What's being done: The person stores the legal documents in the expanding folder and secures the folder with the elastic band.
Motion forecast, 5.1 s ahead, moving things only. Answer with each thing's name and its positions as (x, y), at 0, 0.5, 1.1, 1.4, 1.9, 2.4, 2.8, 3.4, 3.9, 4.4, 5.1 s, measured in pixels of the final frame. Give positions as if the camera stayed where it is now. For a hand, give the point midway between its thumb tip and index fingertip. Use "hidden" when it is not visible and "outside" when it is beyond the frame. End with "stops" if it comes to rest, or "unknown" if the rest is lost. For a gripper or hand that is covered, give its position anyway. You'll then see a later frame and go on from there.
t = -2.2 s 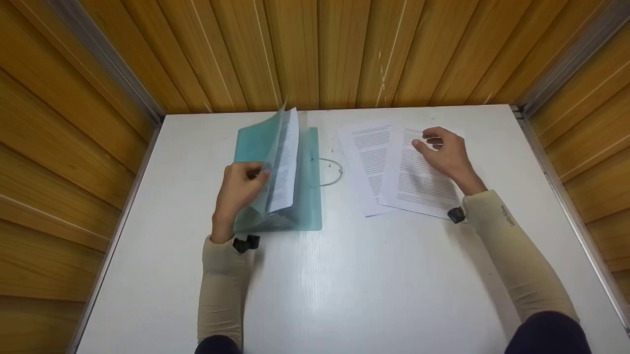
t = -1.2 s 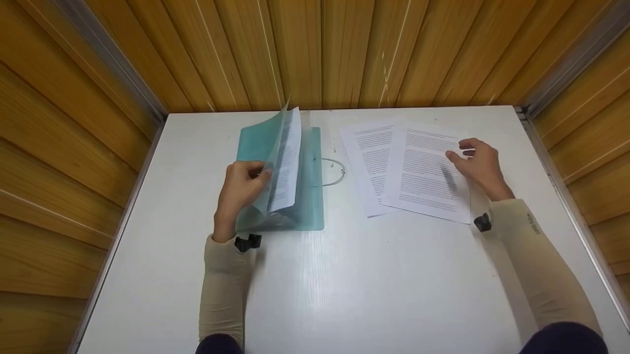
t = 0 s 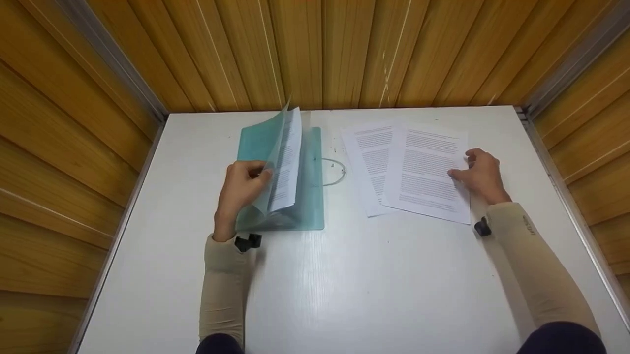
white printed document: (429, 174) (429, 174) (428, 173) (430, 174) (430, 173) (431, 172) (432, 169) (434, 166) (434, 164) (433, 162) (426, 157)
right hand: (464, 165) (467, 166) (469, 167) (469, 168) (472, 169) (477, 168) (479, 168) (481, 165) (480, 165) (479, 164) (472, 157)

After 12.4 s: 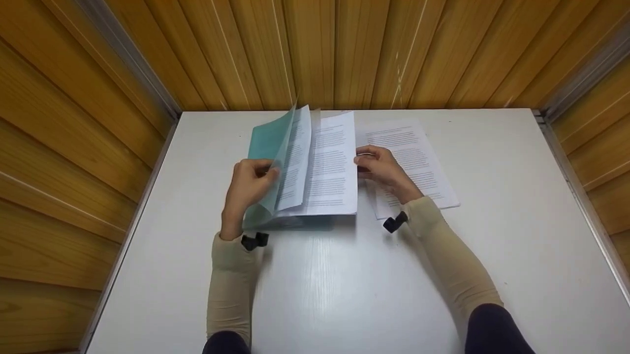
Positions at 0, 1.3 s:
right hand: (359, 159) (344, 161)

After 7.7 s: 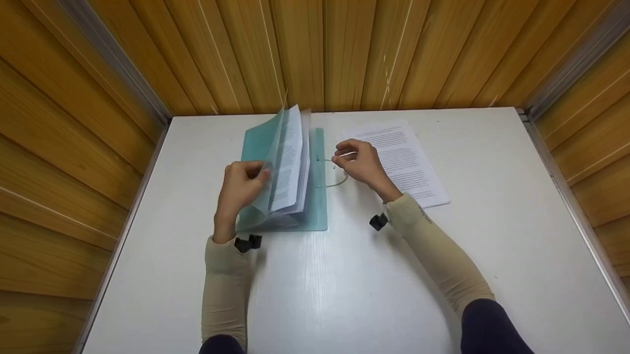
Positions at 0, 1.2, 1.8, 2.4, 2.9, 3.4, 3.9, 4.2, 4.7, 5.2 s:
right hand: (339, 157) (368, 149) (377, 147) (391, 148) (403, 146) (415, 148) (424, 153) (427, 155) (429, 161) (428, 161)

